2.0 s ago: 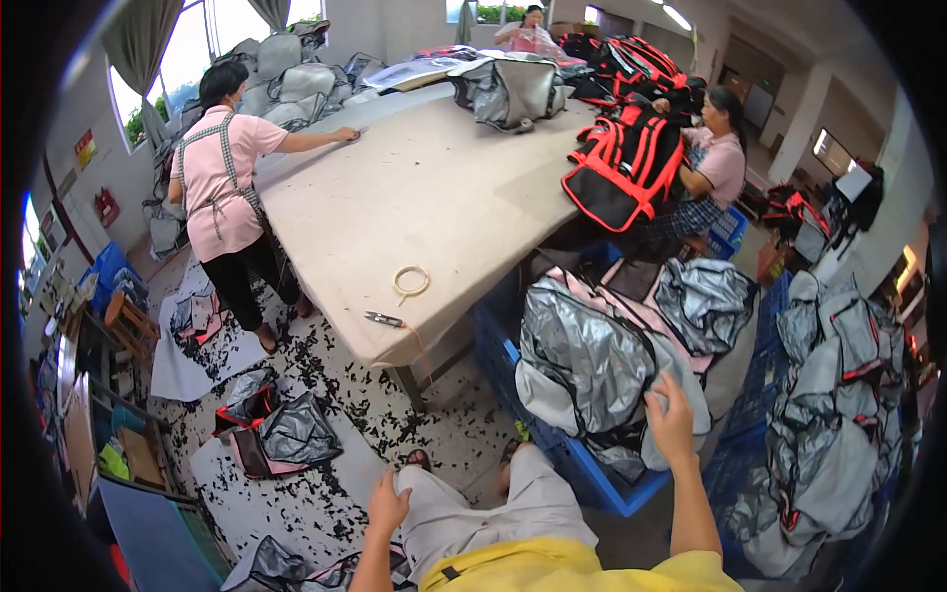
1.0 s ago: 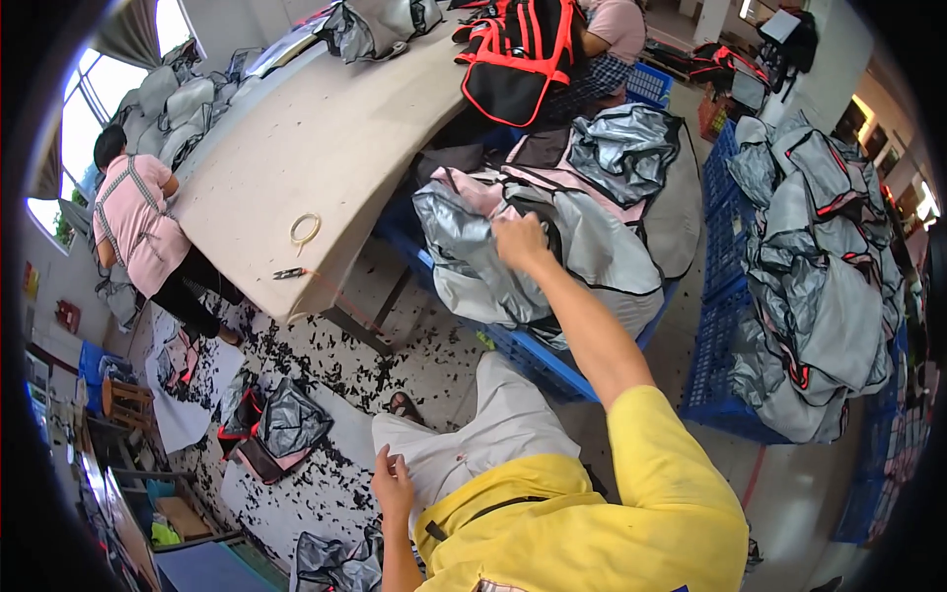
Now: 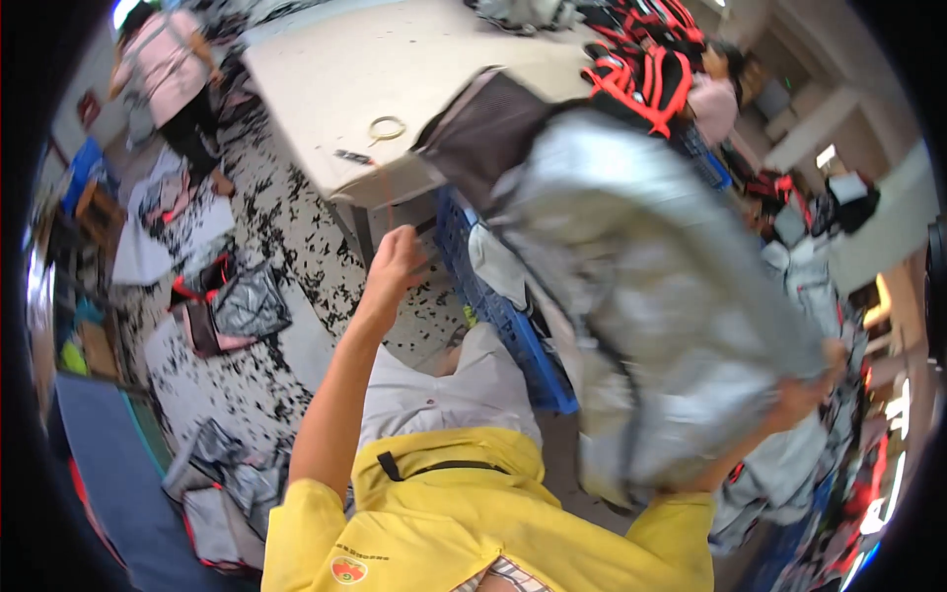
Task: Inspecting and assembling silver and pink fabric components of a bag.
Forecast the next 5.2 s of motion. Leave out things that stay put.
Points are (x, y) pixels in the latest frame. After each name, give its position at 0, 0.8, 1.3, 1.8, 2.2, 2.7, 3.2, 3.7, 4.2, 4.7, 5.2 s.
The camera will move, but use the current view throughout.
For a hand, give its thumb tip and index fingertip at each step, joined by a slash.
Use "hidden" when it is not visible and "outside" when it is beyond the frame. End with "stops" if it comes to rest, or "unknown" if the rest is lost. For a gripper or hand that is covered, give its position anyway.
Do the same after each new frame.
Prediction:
silver and pink fabric bag with black trim: (636, 281) (438, 285) (392, 257) (421, 340) (418, 317) (370, 326) (357, 334) (329, 350) (314, 366) (316, 361) (329, 353)
left hand: (408, 229)/(410, 230) (151, 243)/(162, 232) unknown
right hand: (714, 363)/(763, 318) (644, 247)/(657, 212) (634, 160)/(637, 131) (519, 331)/(514, 333) (413, 428)/(420, 402) (620, 368)/(553, 327) (618, 355)/(512, 357) (415, 338)/(419, 358) (390, 382)/(412, 392) (405, 372)/(430, 386) (432, 359)/(447, 377)

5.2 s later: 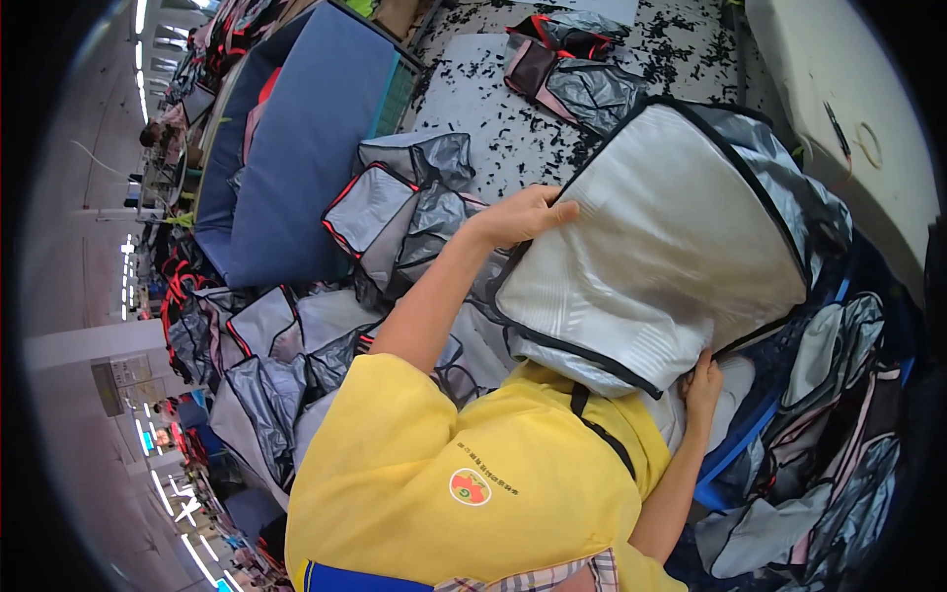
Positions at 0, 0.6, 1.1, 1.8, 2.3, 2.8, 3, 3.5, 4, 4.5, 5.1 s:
silver and pink fabric bag with black trim: (666, 244) (682, 268) (667, 263) (734, 371) (744, 369) (755, 361) (753, 350) (756, 342) (754, 349) (748, 353) (746, 355)
left hand: (581, 211)/(587, 217) (590, 215)/(591, 239) (576, 236)/(572, 241) (782, 515)/(794, 485) (650, 525)/(676, 514) (622, 220)/(626, 195) (614, 235)/(615, 196) (655, 304)/(660, 256) (654, 292)/(644, 280) (649, 277)/(643, 277) (644, 272)/(642, 266)
right hand: (707, 348)/(694, 372) (697, 356)/(684, 376) (691, 348)/(677, 369) (759, 529)/(752, 508) (790, 500)/(816, 514) (764, 410)/(796, 393) (662, 320)/(704, 269) (677, 294)/(679, 270) (674, 284)/(669, 270) (665, 275)/(668, 285) (664, 272)/(662, 276)

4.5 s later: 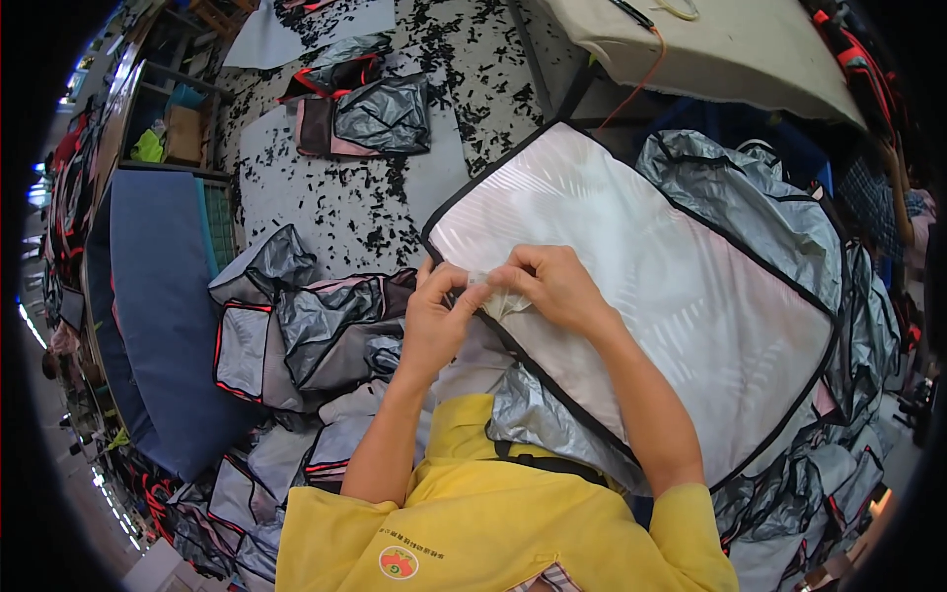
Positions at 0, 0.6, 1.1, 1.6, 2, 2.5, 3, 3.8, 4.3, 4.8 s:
silver and pink fabric bag with black trim: (636, 296) (635, 300) (635, 301) (638, 300) (641, 299) (685, 304) (669, 300) (735, 318) (731, 236) (694, 232)
left hand: (484, 290)/(478, 293) (477, 287)/(472, 282) (474, 291)/(469, 289) (460, 291)/(462, 289) (460, 292)/(463, 291) (443, 296)/(443, 296) (455, 145)/(443, 152) (475, 98)/(465, 151) (443, 181)/(432, 180) (490, 195)/(485, 201)
right hand: (500, 276)/(511, 281) (496, 275)/(498, 279) (496, 274)/(501, 277) (503, 275)/(499, 269) (504, 274)/(507, 281) (818, 268)/(841, 263) (839, 348)/(819, 340) (812, 416)/(800, 417) (783, 394)/(771, 391) (776, 389)/(754, 397)

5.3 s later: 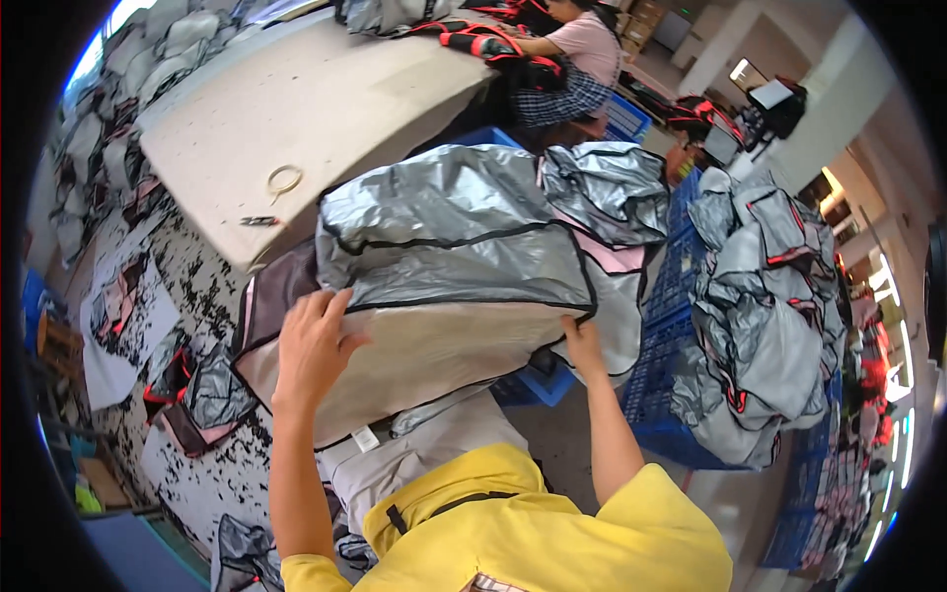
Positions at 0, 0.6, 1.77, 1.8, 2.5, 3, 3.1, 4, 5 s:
silver and pink fabric bag with black trim: (429, 296) (440, 290) (396, 297) (396, 296) (396, 307) (388, 316) (391, 315) (431, 289) (400, 330)
left hand: (365, 336)/(350, 300) (369, 343)/(372, 328) (386, 308)/(365, 315) (387, 300)/(364, 310) (343, 330)/(349, 350) (358, 349)/(363, 371) (359, 350)/(363, 372) (314, 318)/(331, 316) (336, 352)/(349, 365)
right hand: (562, 314)/(571, 337) (566, 316)/(567, 324) (505, 256)/(517, 241) (508, 257)/(520, 243) (537, 310)/(536, 305) (539, 325)/(528, 320) (539, 329)/(530, 325) (530, 511)/(496, 509) (488, 189)/(466, 133)

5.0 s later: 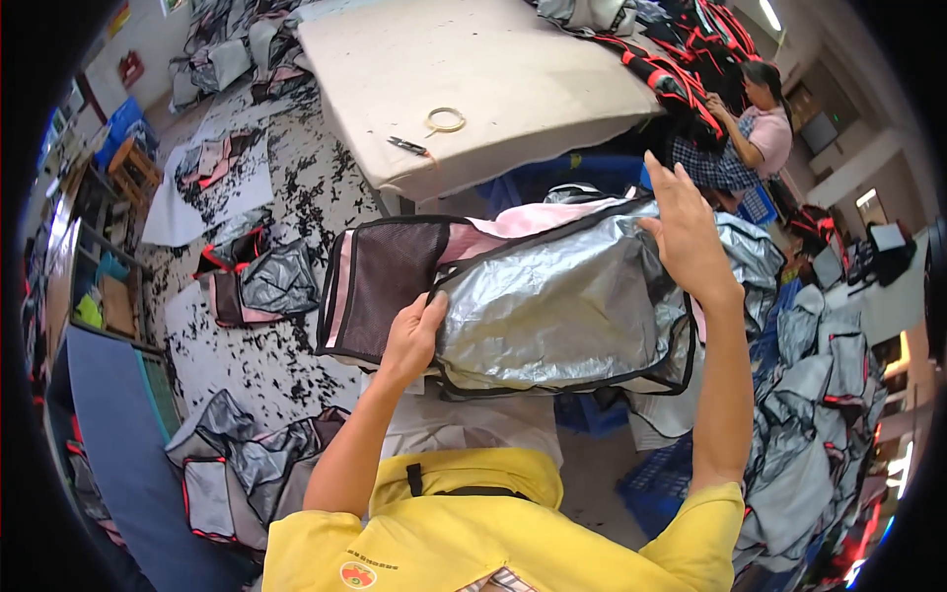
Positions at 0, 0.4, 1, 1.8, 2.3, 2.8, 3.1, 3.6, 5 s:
silver and pink fabric bag with black trim: (511, 303) (501, 322) (541, 351) (489, 342) (473, 342) (480, 339) (489, 350) (494, 345) (524, 349)
left hand: (441, 297)/(444, 314) (455, 388)/(472, 359) (452, 437)/(468, 404) (496, 423)/(506, 399) (512, 419)/(517, 395) (551, 399)/(548, 394) (552, 409)/(549, 403) (543, 407)/(542, 402) (399, 303)/(410, 282)
right hand: (649, 213)/(655, 155) (646, 345)/(654, 305) (624, 423)/(641, 401) (556, 352)/(550, 308) (502, 339)/(497, 318) (537, 317)/(533, 306) (563, 296)/(559, 280) (556, 300)/(550, 287) (653, 278)/(673, 272)

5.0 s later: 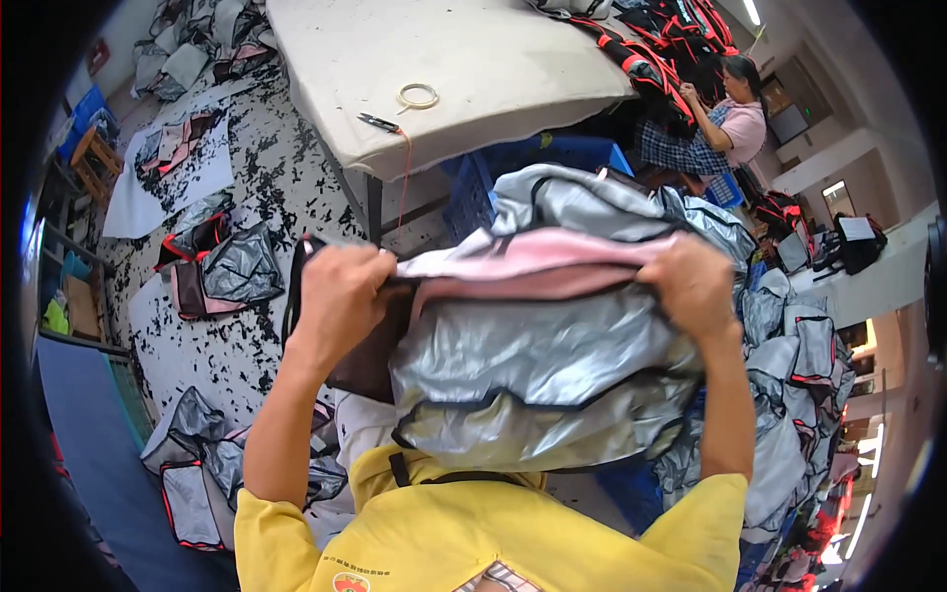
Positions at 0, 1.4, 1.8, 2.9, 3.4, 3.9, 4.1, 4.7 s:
silver and pink fabric bag with black trim: (511, 340) (516, 324) (516, 321) (528, 315) (486, 321) (486, 314) (500, 315) (498, 321)
left hand: (375, 293)/(387, 270) (486, 381)/(498, 350) (487, 388)/(498, 379) (509, 358)/(494, 370) (429, 386)/(421, 405) (432, 336)/(428, 324) (471, 336)/(468, 290) (516, 377)/(512, 374)
right hand: (640, 270)/(661, 264) (622, 334)/(625, 329) (640, 339)/(644, 328) (662, 274)/(666, 279) (547, 396)/(555, 372) (576, 401)/(568, 386) (572, 402)/(563, 387) (560, 431)/(554, 419)

